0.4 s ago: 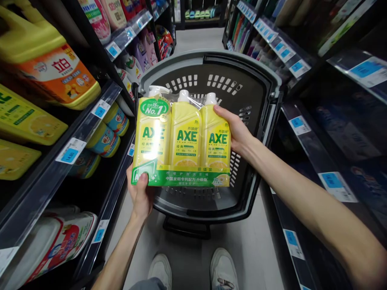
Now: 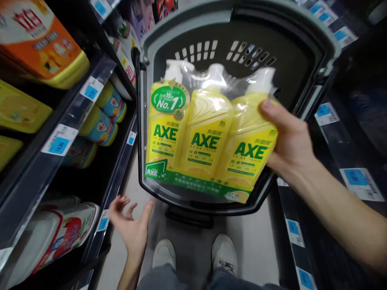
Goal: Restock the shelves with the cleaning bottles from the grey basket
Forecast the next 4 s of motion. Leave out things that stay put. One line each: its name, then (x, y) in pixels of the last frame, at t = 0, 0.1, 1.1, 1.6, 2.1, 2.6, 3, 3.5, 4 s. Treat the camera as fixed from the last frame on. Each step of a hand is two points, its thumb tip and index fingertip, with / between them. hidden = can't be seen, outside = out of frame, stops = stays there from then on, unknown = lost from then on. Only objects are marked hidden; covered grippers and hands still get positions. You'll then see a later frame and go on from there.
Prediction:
three-pack of yellow AXE detergent bottles: (207, 137) (210, 133) (131, 217) hidden hidden hidden hidden hidden outside
left hand: (153, 193)/(124, 186) (171, 197)/(163, 192) (94, 245)/(75, 236) unknown
right hand: (250, 106)/(238, 101) (261, 106)/(254, 98) unknown

